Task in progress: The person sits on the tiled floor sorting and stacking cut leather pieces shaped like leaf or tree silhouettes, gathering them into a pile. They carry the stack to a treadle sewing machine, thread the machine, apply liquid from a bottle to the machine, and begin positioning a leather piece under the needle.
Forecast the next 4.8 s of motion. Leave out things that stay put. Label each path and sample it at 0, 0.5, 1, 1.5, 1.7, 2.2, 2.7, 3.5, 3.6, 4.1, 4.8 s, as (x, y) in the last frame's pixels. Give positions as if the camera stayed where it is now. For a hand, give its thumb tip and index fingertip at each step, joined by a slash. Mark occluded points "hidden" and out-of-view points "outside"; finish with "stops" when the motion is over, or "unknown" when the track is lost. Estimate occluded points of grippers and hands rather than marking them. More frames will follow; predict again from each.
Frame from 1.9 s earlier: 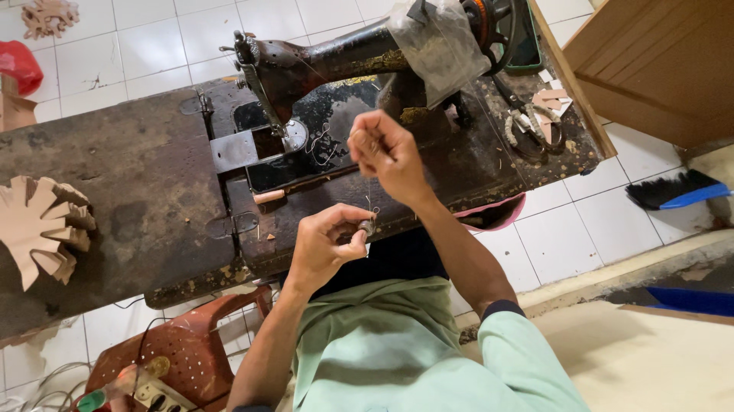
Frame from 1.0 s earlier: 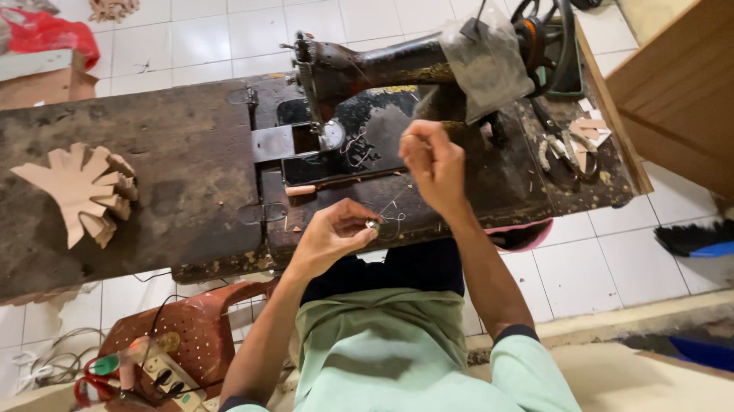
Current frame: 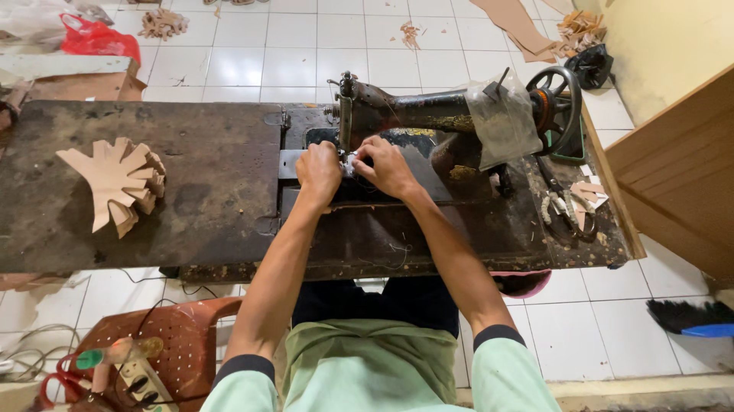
clear oil bottle with green cap: (120, 353) (120, 353) (120, 353) (120, 353) (120, 353) (120, 353) (120, 353) (310, 251) (352, 236) (386, 245) (336, 241)
left hand: (331, 161)/(330, 161) (337, 166)/(335, 167) (339, 169)/(337, 166) (337, 166)/(341, 165) (338, 168)/(345, 167) (357, 187)/(360, 174) (186, 300)/(167, 309) (332, 259)/(315, 232) (354, 252)/(347, 227) (349, 183)/(343, 181) (332, 170)/(332, 151)
right hand: (352, 164)/(359, 160) (357, 160)/(361, 154) (360, 162)/(356, 158) (361, 160)/(358, 159) (367, 162)/(363, 161) (367, 190)/(360, 181) (372, 212)/(367, 210) (333, 275)/(336, 224) (352, 261)/(360, 218) (400, 256)/(392, 243) (378, 219)/(354, 224)

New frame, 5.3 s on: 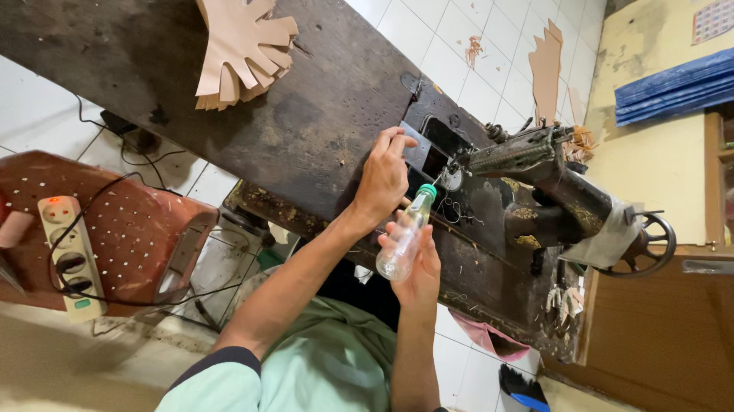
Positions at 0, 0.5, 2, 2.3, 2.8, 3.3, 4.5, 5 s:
clear oil bottle with green cap: (405, 235) (403, 233) (390, 242) (385, 242) (384, 241) (384, 238) (70, 213) (73, 213)
left hand: (396, 158)/(412, 143) (392, 159)/(407, 144) (350, 145)/(363, 132) (348, 143)/(361, 130) (346, 142)/(359, 130) (346, 142)/(357, 130) (89, 186)/(89, 196) (89, 193)/(69, 182)
right hand: (434, 234)/(403, 215) (430, 233)/(399, 215) (394, 232)/(361, 222) (388, 231)/(356, 221) (387, 229)/(355, 220) (390, 225)/(360, 217) (290, 201)/(297, 168) (284, 203)/(291, 173)

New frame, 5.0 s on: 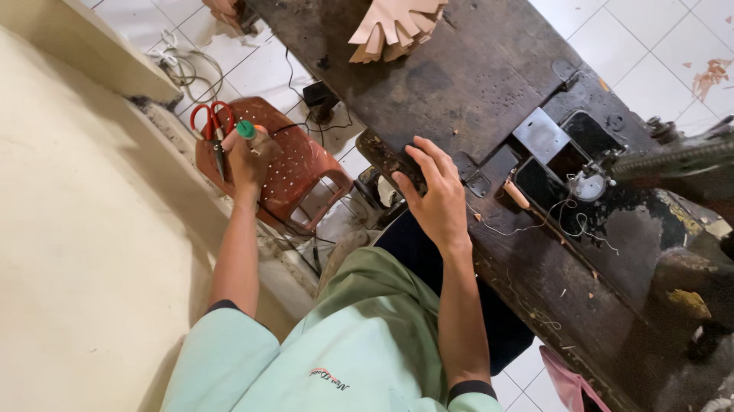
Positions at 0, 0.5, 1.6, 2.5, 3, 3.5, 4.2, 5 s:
clear oil bottle with green cap: (257, 143) (241, 139) stops
metal slide plate: (540, 135) (540, 135) (540, 135) (540, 135) (540, 135) (540, 135) (540, 135) (523, 150)
white sewing thread: (573, 223) hidden (575, 228) (551, 218) (561, 206) (555, 208) (551, 233) (567, 209)
left hand: (271, 134)/(262, 123) (293, 147)/(273, 135) (513, 218)/(520, 210) (506, 278)/(519, 274) (524, 236)/(544, 229) (500, 228)/(527, 230) (495, 299)/(527, 308) (495, 157)/(490, 117)
right hand: (396, 175)/(411, 148) (399, 192)/(413, 173) outside (583, 225)/(603, 218) (534, 202)/(534, 203) outside (549, 255)/(547, 250) (598, 189)/(583, 191)

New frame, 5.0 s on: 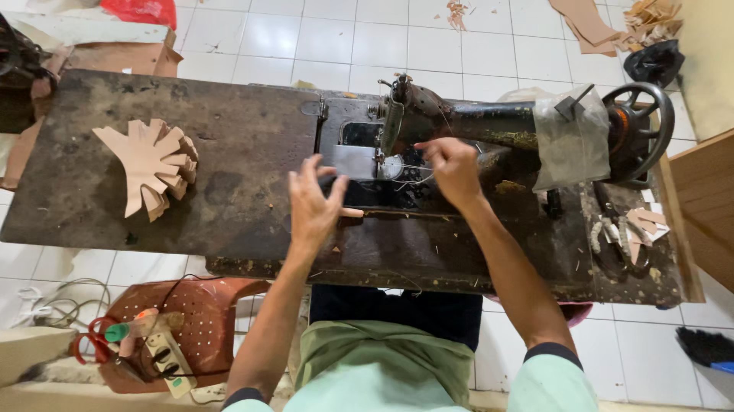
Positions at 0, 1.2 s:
metal slide plate: (353, 161) (370, 160)
tan leaf-shaped leather piece: (142, 162) (173, 129)
left hand: (344, 178)/(318, 155) (173, 133)/(159, 127)
right hand: (430, 142)/(424, 149) (419, 165)/(430, 164)

